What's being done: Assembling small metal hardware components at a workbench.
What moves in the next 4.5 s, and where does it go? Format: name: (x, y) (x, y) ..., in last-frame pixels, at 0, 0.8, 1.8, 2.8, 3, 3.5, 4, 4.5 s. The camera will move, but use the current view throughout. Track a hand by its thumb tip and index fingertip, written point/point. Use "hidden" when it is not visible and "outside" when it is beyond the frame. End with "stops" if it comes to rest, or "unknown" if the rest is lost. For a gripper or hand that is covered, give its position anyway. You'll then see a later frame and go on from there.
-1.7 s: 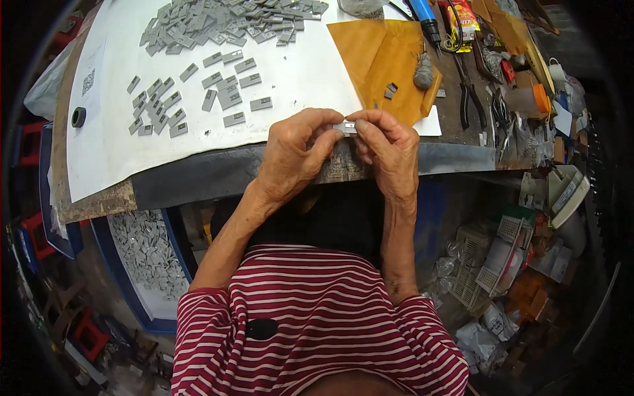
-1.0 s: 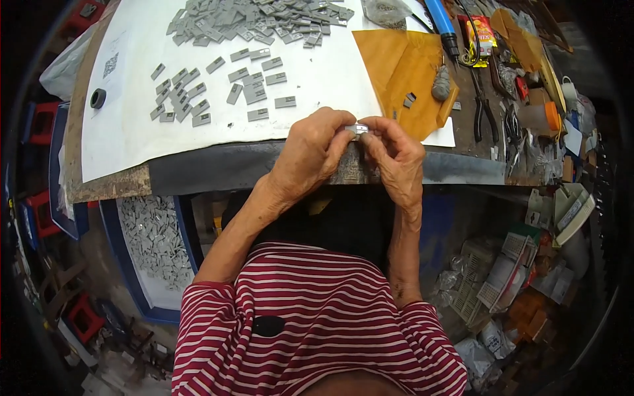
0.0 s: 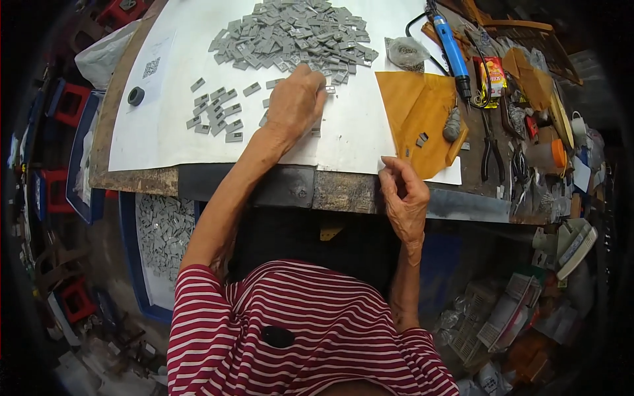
gray slotted metal plate: hidden hidden (384, 151) (388, 155) (389, 155) (382, 151) (380, 159) (377, 161)
left hand: (323, 95)/(321, 90) (343, 81)/(333, 73) (379, 158)/(378, 147) (383, 165)/(381, 151) (385, 165)/(383, 153) (388, 156)/(397, 147) (396, 163)/(391, 166) (395, 165)/(391, 167)
right hand: (381, 175)/(384, 163) (384, 178)/(386, 166) (418, 163)/(420, 159) (419, 155)/(420, 152) (422, 155)/(422, 154) (416, 156)/(412, 158) (405, 162)/(405, 162) (403, 164)/(401, 163)

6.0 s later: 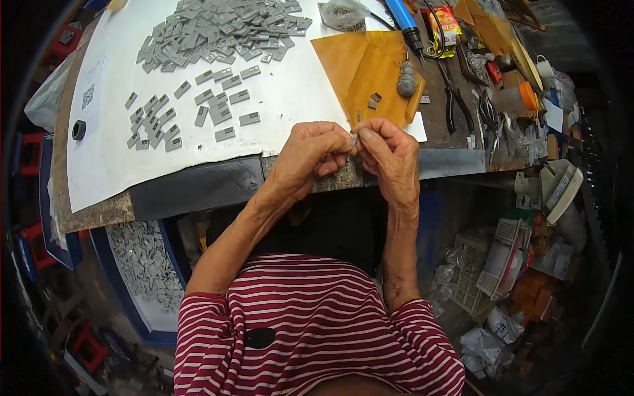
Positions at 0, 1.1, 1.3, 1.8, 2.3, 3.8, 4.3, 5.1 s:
gray slotted metal plate: hidden (340, 147) (343, 144) (349, 134) (353, 143) (354, 145) (354, 146) (343, 132)
tiny metal spring clip: (355, 137) (361, 152) (363, 148) (363, 144) (362, 143) hidden hidden hidden
left hand: (349, 141)/(353, 151) (355, 152)/(350, 156) (355, 150)/(354, 151) (348, 142)/(350, 130) (347, 143)/(356, 137) (349, 145)/(354, 139) (351, 146)/(357, 141) (338, 139)/(341, 126)
right hand: (363, 131)/(355, 132) (365, 151)/(361, 152) (372, 147)/(370, 146) (371, 140)/(368, 139) (367, 141)/(367, 139) (365, 141)/(365, 137) (363, 142)/(360, 141) (351, 139)/(349, 128)

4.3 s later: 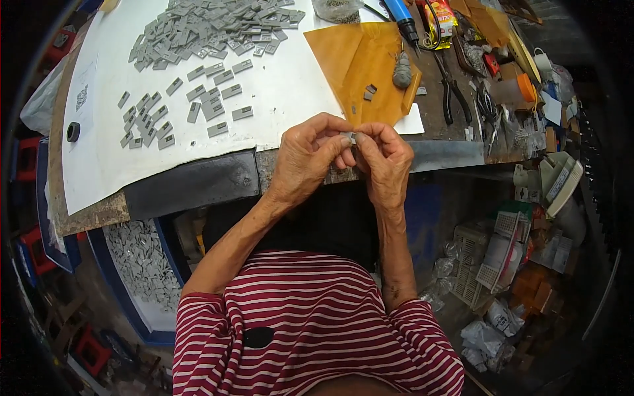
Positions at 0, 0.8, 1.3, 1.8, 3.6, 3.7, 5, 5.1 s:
gray slotted metal plate: (349, 138) (336, 124) (299, 100) (259, 77) (253, 80) stops
left hand: (346, 138)/(353, 133) (333, 132)/(335, 118) (300, 105)/(300, 94) (261, 84)/(259, 76) (296, 92)/(300, 84) (298, 93)/(301, 85) (333, 115)/(341, 109) (333, 115)/(341, 109)
right hand: (358, 134)/(356, 133) (347, 131)/(344, 120) (347, 126)/(347, 115) (369, 127)/(369, 119) (359, 113)/(360, 107) (358, 113)/(360, 107) (362, 107)/(364, 105) (362, 106)/(364, 105)

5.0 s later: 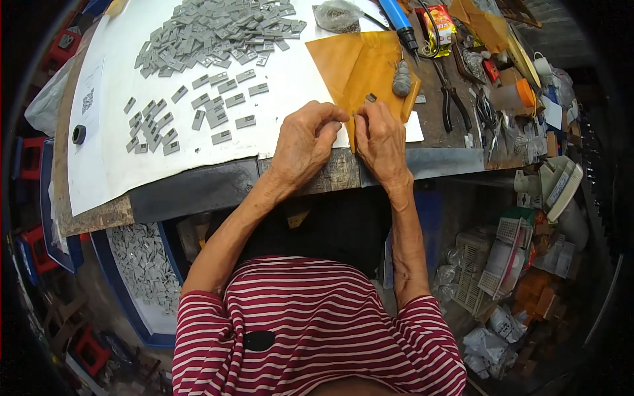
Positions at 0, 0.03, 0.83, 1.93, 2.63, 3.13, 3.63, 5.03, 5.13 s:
gray slotted metal plate: hidden hidden hidden hidden (341, 128) (338, 136) (342, 138) (344, 142) (346, 142)
tiny metal spring clip: hidden hidden (357, 121) (356, 128) (360, 129) (352, 137) (352, 141) hidden hidden
left hand: (334, 124)/(342, 118) (334, 124)/(342, 118) (346, 122)/(353, 116) (349, 132)/(346, 133) (339, 135)/(344, 119) (334, 125)/(336, 125) (334, 129)/(334, 127) (339, 144)/(344, 136) (340, 148)/(342, 137)
right hand: (362, 116)/(364, 114) (363, 116)/(365, 114) (362, 121)/(359, 124) (362, 128)/(359, 130) (367, 126)/(366, 127) (359, 136)/(357, 135) (356, 143)/(355, 138) (356, 135)/(352, 135) (357, 134)/(354, 133)

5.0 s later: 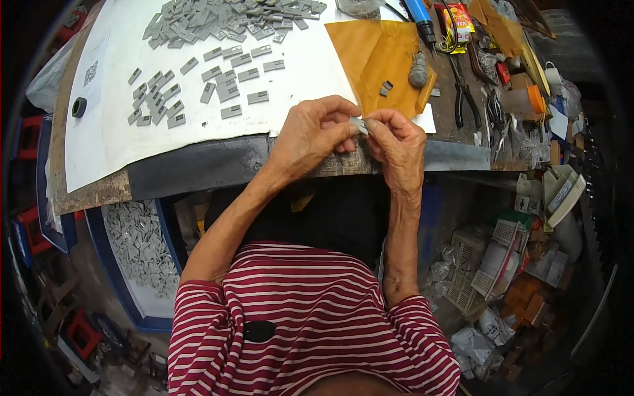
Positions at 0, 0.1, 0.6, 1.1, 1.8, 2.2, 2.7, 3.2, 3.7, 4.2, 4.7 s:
gray slotted metal plate: (358, 125) (360, 125) (344, 108) (298, 77) (272, 74) hidden hidden hidden hidden hidden hidden
left hand: (353, 127)/(358, 119) (353, 131)/(356, 120) (339, 114)/(338, 102) (293, 84)/(290, 75) (268, 84)/(264, 73) (288, 85)/(289, 69) (319, 96)/(323, 74) (308, 98)/(288, 49) (273, 95)/(252, 49) (261, 92)/(241, 47) (294, 105)/(280, 55)
right hand: (370, 119)/(366, 119) (371, 118)/(368, 117) (378, 110)/(370, 112) (374, 115)/(371, 116) (396, 91)/(397, 87) stops

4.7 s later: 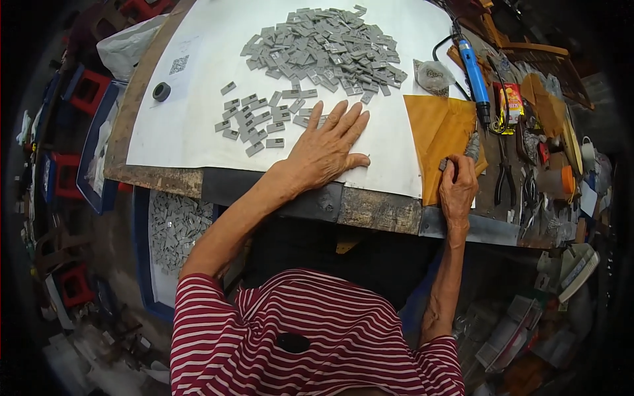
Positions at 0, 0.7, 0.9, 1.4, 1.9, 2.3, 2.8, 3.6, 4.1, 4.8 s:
left hand: (367, 163)/(363, 115) (343, 157)/(338, 110) (342, 155)/(332, 108) (316, 127)/(296, 87) (309, 127)/(294, 82) (336, 141)/(340, 103) (368, 174)/(383, 155) (370, 176)/(385, 159) stops
right hand: (453, 164)/(453, 159) (452, 164)/(453, 158) (453, 164)/(454, 158) (453, 164)/(453, 159) (455, 166)/(455, 160) (453, 161)/(453, 157) (451, 163)/(454, 161) (456, 164)/(458, 164) (453, 174)/(455, 167) (446, 175)/(452, 161)

